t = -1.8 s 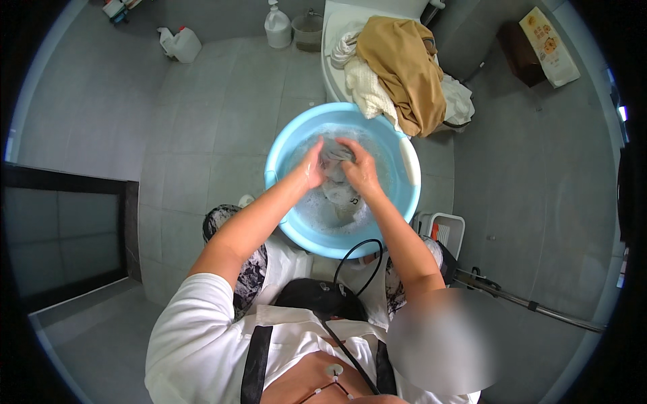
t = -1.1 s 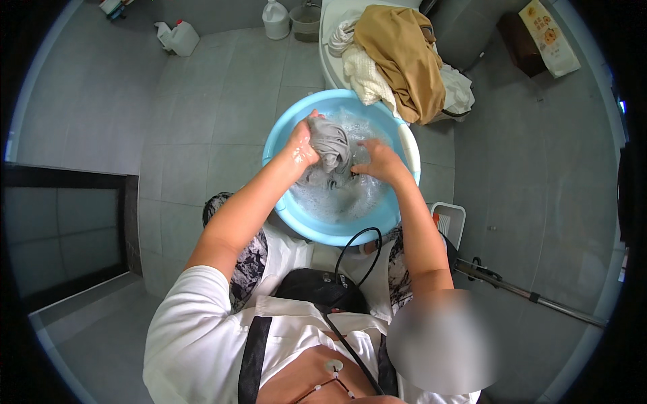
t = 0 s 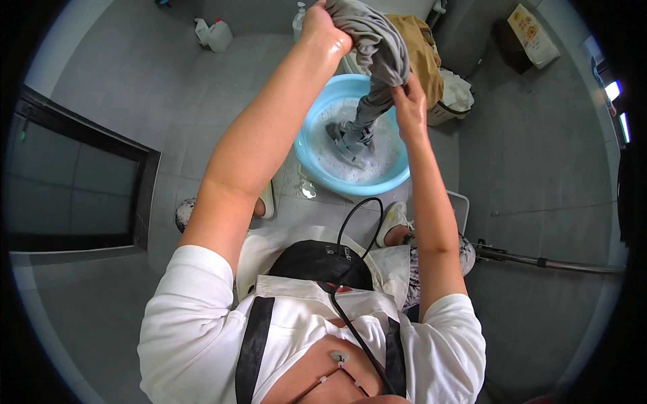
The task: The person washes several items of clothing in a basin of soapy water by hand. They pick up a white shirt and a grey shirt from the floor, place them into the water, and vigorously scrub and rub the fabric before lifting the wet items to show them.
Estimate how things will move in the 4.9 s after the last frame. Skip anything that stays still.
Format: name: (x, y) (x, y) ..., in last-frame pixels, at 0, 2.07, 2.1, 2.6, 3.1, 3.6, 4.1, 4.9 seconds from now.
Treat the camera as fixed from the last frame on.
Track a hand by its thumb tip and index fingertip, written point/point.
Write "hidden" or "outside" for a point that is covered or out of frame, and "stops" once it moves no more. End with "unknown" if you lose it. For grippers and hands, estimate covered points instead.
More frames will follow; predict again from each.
grey printed T-shirt: (380, 71) (359, 161) (362, 163) (374, 118) (364, 103) (366, 145) (355, 161) (359, 140)
left hand: (321, 3)/(340, 0) (337, 158)/(337, 152) (338, 155)/(339, 149) (334, 135)/(328, 114) unknown
right hand: (393, 82)/(393, 70) (366, 153)/(366, 146) (369, 151)/(370, 143) (397, 90)/(388, 71) (406, 57)/(384, 44) (369, 134)/(371, 131) (358, 152)/(364, 144) (368, 137)/(369, 125)

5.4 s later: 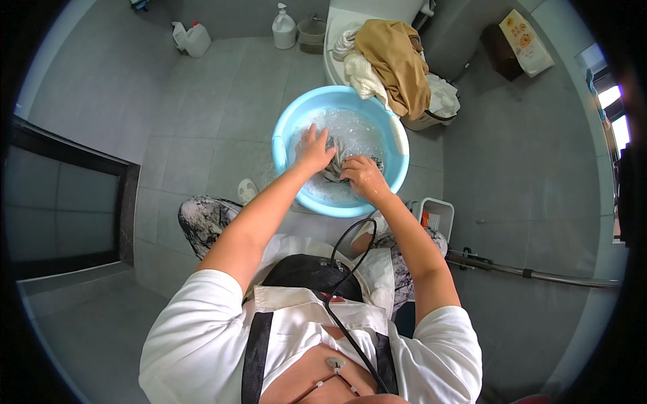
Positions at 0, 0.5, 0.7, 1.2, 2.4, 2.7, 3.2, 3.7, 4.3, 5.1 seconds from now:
grey printed T-shirt: (340, 165) (338, 171) (338, 167) (352, 140) (342, 158) (345, 161) (342, 157) (328, 149) (354, 155) (340, 145)
left hand: (332, 152)/(324, 129) (322, 176)/(325, 161) (324, 168)/(324, 162) (330, 132)/(337, 122) (304, 151)/(307, 150) (319, 172)/(323, 157) (312, 131)/(321, 123) (300, 107)/(307, 104) (324, 133)/(324, 117) (307, 91)/(309, 88)
right hand: (351, 177)/(345, 172) (350, 181)/(347, 178) (356, 166)/(354, 160) (377, 128)/(370, 118) (373, 165)/(368, 157) (370, 178)/(367, 171) (375, 174)/(378, 163) (363, 172)/(368, 165) (378, 123)/(374, 128) (390, 153)/(392, 138)

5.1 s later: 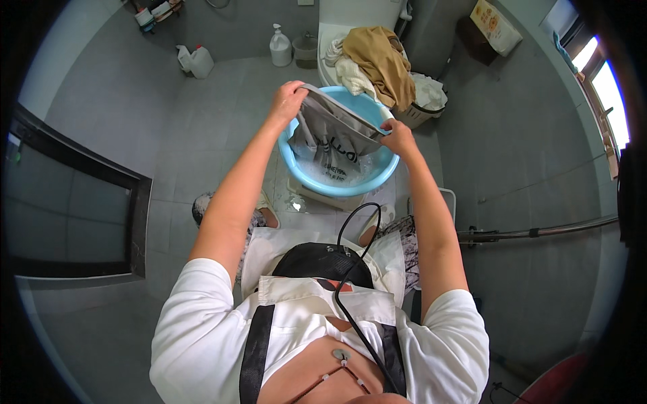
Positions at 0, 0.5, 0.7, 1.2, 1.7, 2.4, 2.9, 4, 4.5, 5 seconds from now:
grey printed T-shirt: (338, 135) (340, 141) (339, 141) (347, 137) (345, 133) (363, 59) (363, 69) (348, 140) (344, 146) (354, 137)
left hand: (305, 89)/(306, 87) (306, 105)/(307, 113) (304, 95)/(308, 103) (313, 115)/(315, 106) (308, 92)/(307, 89) outside outside (335, 107)/(347, 104) (339, 116)/(348, 115) (345, 134)/(341, 119)
right hand: (384, 139)/(384, 127) (391, 114)/(385, 119) (387, 116)/(383, 122) (401, 105)/(397, 110) (394, 118)/(399, 113) (464, 8)/(455, 2) (461, 12)/(450, 14) (356, 112)/(354, 108) (352, 118)/(357, 116) (378, 103)/(371, 105)

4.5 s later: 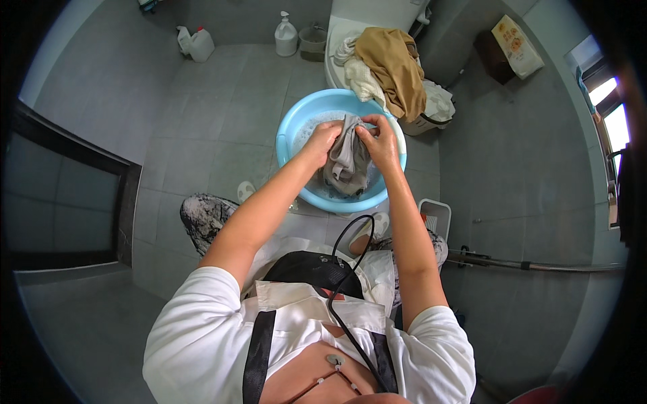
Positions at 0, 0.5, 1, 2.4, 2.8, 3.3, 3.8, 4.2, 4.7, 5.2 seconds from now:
grey printed T-shirt: (348, 158) (360, 150) (358, 149) (402, 96) (361, 138) (339, 161) (338, 180) (340, 164) (334, 160) (336, 160)
left hand: (345, 125)/(355, 124) (351, 147)/(348, 129) (346, 145)/(346, 133) (364, 46)/(378, 35) (335, 111)/(344, 110) (331, 125)/(321, 124) (326, 149)/(327, 146) (327, 124)/(334, 127) (341, 109)/(340, 124) (337, 106)/(346, 119)
right hand: (359, 129)/(365, 126) (390, 116)/(382, 117) (385, 118)/(384, 121) (482, 34)/(438, 10) (407, 99)/(393, 97) (367, 133)/(364, 133) (360, 154)/(364, 157) (364, 131)/(363, 130) (331, 136)/(337, 134) (358, 121)/(355, 124)

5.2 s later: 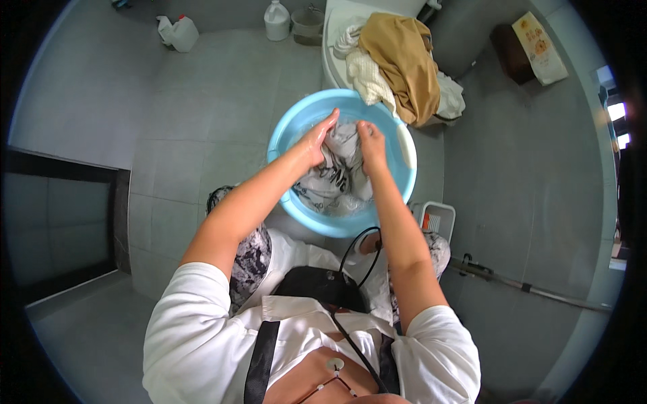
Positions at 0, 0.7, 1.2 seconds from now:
grey printed T-shirt: (336, 170) (341, 179) (332, 183)
left hand: (337, 110)/(347, 124) (350, 143)/(351, 150) (339, 139)/(339, 140)
right hand: (360, 125)/(357, 126) (364, 151)/(368, 144) (358, 151)/(360, 149)

